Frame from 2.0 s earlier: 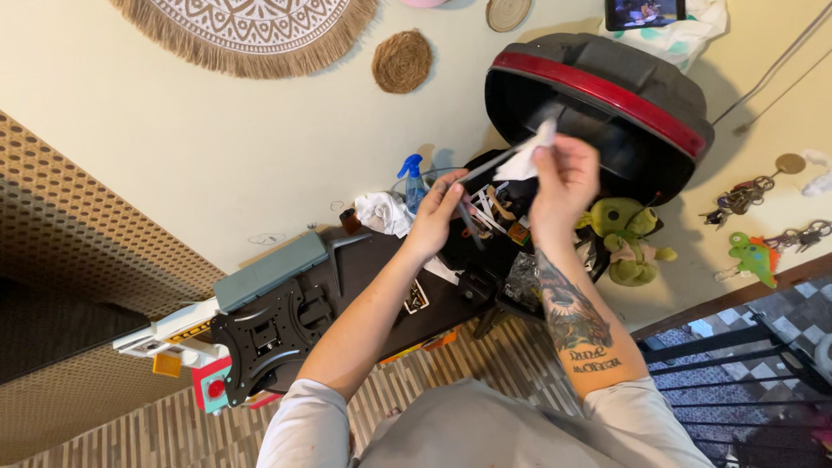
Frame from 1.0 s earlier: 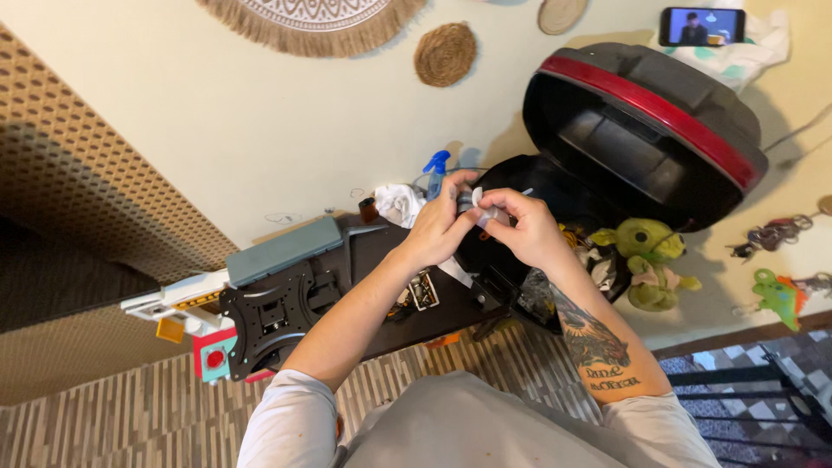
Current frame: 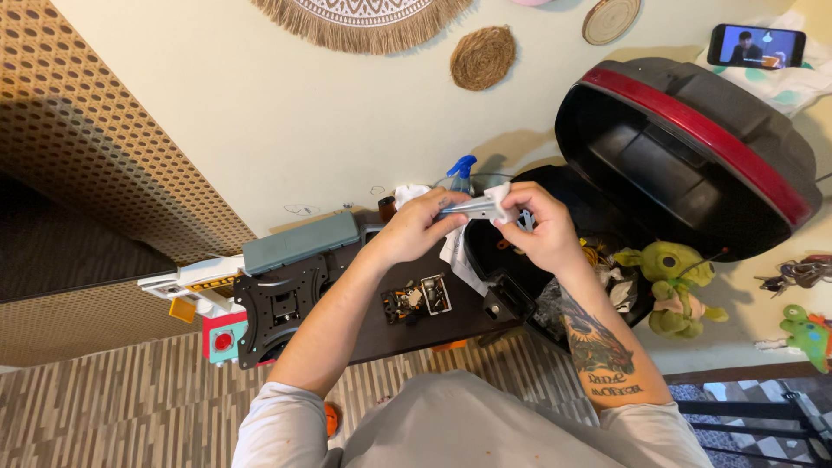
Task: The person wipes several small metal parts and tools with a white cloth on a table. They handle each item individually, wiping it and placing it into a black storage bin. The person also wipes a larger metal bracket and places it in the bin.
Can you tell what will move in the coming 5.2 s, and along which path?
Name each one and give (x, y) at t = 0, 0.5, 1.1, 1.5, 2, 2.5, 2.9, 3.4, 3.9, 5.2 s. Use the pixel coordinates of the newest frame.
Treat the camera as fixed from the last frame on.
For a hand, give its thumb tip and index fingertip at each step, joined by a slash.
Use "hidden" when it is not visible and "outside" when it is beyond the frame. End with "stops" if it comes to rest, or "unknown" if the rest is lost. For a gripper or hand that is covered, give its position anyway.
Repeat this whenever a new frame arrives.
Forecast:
grey metal L-shaped bracket: (471, 207) (457, 213) (448, 204) (459, 172) (462, 195) (465, 206) (457, 210) (457, 217) (465, 222) (461, 229)
small white wiping cloth: (501, 202) (462, 221) (479, 197) (515, 204) (541, 191) (517, 200) (501, 215) (467, 235) (509, 195) (466, 199)
left hand: (464, 222)/(468, 203) (465, 238)/(459, 168) (463, 219)/(456, 199) (424, 190)/(428, 195) (429, 196)/(445, 229) (448, 205)/(449, 191) (435, 204)/(438, 193) (456, 220)/(458, 211) (442, 215)/(440, 200) (456, 234)/(458, 242)
right hand: (499, 222)/(506, 206) (468, 230)/(462, 213) (482, 209)/(483, 191) (508, 203)/(513, 199) (532, 192)/(540, 186) (509, 207)/(515, 199) (505, 217)/(505, 206) (469, 230)/(469, 224) (513, 203)/(523, 173) (470, 211)/(476, 193)

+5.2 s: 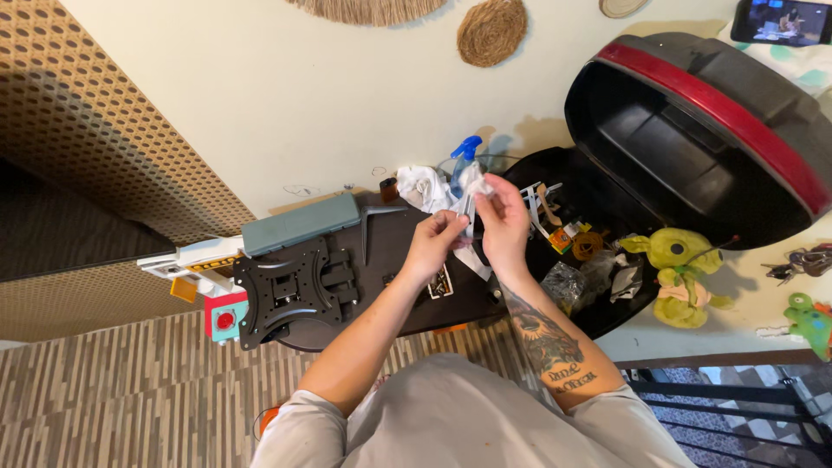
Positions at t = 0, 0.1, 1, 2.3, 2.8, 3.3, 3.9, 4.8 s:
grey metal L-shaped bracket: (468, 214) (469, 214) (456, 203) (461, 171) (450, 167) (451, 171) (458, 175) (462, 196)
small white wiping cloth: (474, 183) (482, 179) (464, 198) (445, 186) (438, 188) (438, 189) (445, 191) (486, 158)
left hand: (462, 219)/(465, 227) (464, 219)/(462, 232) (450, 213)/(455, 202) (462, 381)/(477, 371) unknown
right hand: (479, 196)/(485, 177) (483, 199)/(486, 184) (461, 221)/(463, 204) (439, 214)/(435, 201) (436, 216)/(431, 203) (438, 219)/(431, 207) (443, 220)/(440, 206) (492, 184)/(485, 175)

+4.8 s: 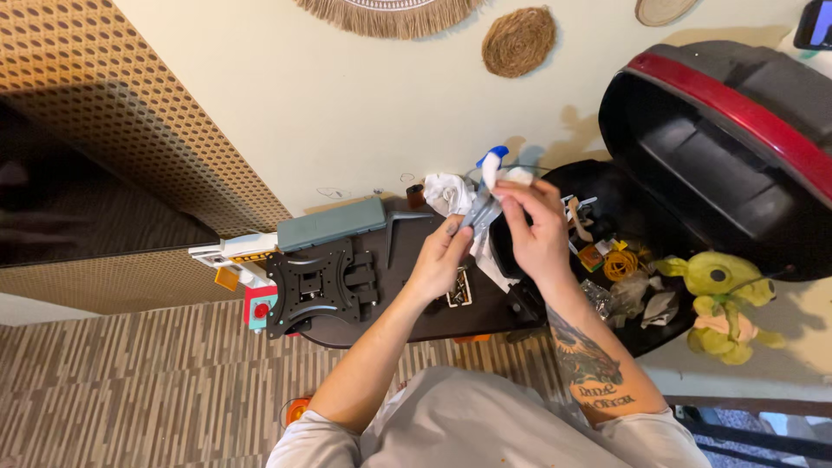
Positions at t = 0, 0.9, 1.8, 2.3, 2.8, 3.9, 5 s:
grey metal L-shaped bracket: (478, 212) (474, 217) (434, 233) (432, 256) (432, 249) (441, 262) (455, 253)
small white wiping cloth: (502, 174) (481, 172) (424, 242) (437, 254) (451, 252) (457, 252) (477, 260)
left hand: (468, 230)/(472, 240) (455, 219)/(476, 230) (410, 230)/(445, 245) (412, 256)/(427, 270) (420, 264)/(425, 279) (435, 276)/(420, 262) (435, 255)/(430, 243)
right hand: (508, 201)/(500, 192) (494, 211)/(491, 188) (413, 284)/(420, 253) (434, 263)/(445, 238) (462, 252)/(474, 228) (463, 269)/(461, 255) (477, 257)/(478, 252)

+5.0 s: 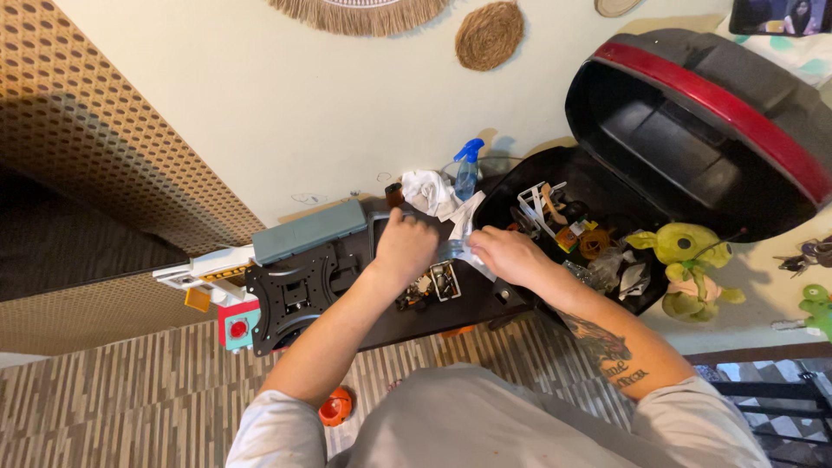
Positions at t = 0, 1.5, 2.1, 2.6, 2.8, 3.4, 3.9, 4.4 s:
grey metal L-shaped bracket: (451, 248) (450, 229) (448, 229) (451, 231) (444, 229) (455, 237) (469, 224) (471, 233)
small white wiping cloth: (473, 254) (470, 223) (459, 224) (464, 230) (466, 233) (472, 217) (477, 205) (488, 218)
left hand: (431, 251)/(425, 240) (454, 250)/(453, 226) (452, 246)/(450, 221) (453, 246)/(452, 220) (440, 242)/(438, 215) (456, 251)/(457, 224) (467, 245)/(466, 219) (480, 245)/(466, 227)
right hand: (473, 251)/(473, 246) (475, 222)/(477, 213) (458, 243)/(455, 233) (459, 246)/(460, 236) (472, 236)/(472, 228) (463, 251)/(461, 241) (478, 212)/(482, 199) (496, 230)/(491, 220)

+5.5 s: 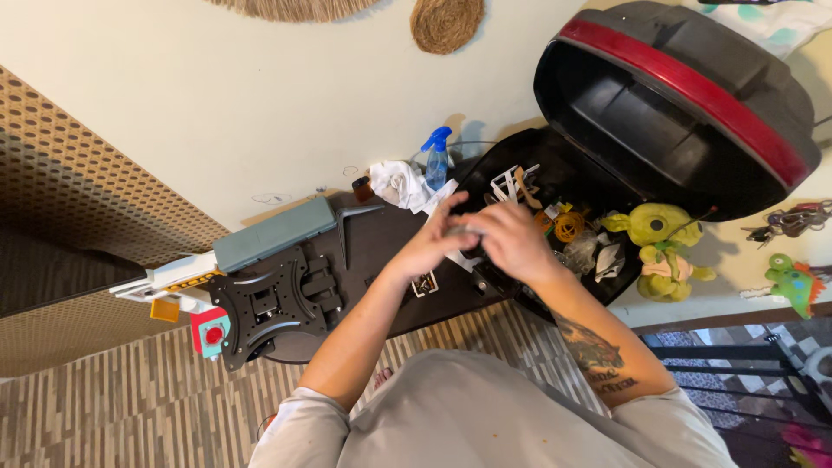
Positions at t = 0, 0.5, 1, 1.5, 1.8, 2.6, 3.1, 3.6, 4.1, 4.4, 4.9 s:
grey metal L-shaped bracket: (463, 231) (527, 223) (543, 206) (551, 189) (521, 219) (512, 238) (517, 242) (514, 240) stops
small white wiping cloth: hidden (551, 201) (542, 246) (573, 211) hidden hidden hidden hidden (555, 206) (496, 216) (437, 231)
left hand: (468, 243)/(465, 199) (482, 246)/(490, 230) (509, 237)/(520, 234) (526, 245)/(507, 216) (524, 249)/(501, 240) (529, 261)/(508, 235) (529, 262)/(508, 234) (528, 262)/(508, 234) (517, 261)/(506, 238) (448, 249)/(439, 234) (384, 273)/(380, 264)
right hand: (485, 235)/(466, 219) (534, 201)/(542, 188) (537, 221)/(530, 213) (569, 211)/(568, 202) (545, 221)/(542, 216) (535, 234)/(526, 230) (539, 236)/(532, 234) (532, 239)/(521, 234) (548, 185)/(546, 179) (490, 198)/(484, 192) (432, 220)/(427, 211)

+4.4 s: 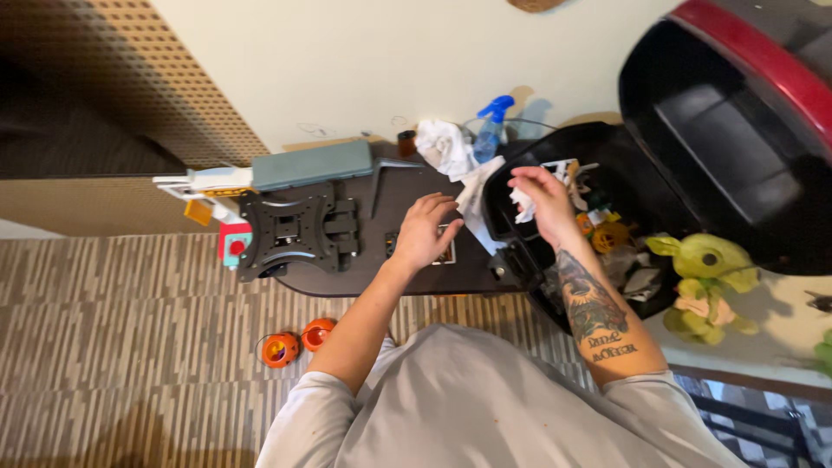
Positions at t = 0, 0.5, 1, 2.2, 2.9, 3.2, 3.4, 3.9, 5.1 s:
small white wiping cloth: (523, 203) (456, 202) (453, 229) hidden (440, 250) (449, 255) (447, 252) (451, 252) (464, 207)
left hand: (460, 223)/(455, 205) (392, 231)/(391, 221) (414, 255)/(408, 229) (411, 202)/(407, 202) (412, 235)/(415, 230) (418, 234)/(420, 229) (434, 227)/(437, 219) (445, 226)/(446, 220) (419, 208)/(422, 205)
right hand: (521, 182)/(516, 174) (454, 189)/(452, 179) (453, 217)/(455, 205) (399, 270)/(403, 261) (446, 247)/(449, 223) (453, 247)/(460, 230) (450, 251)/(457, 233) (453, 251)/(457, 232) (464, 204)/(469, 197)

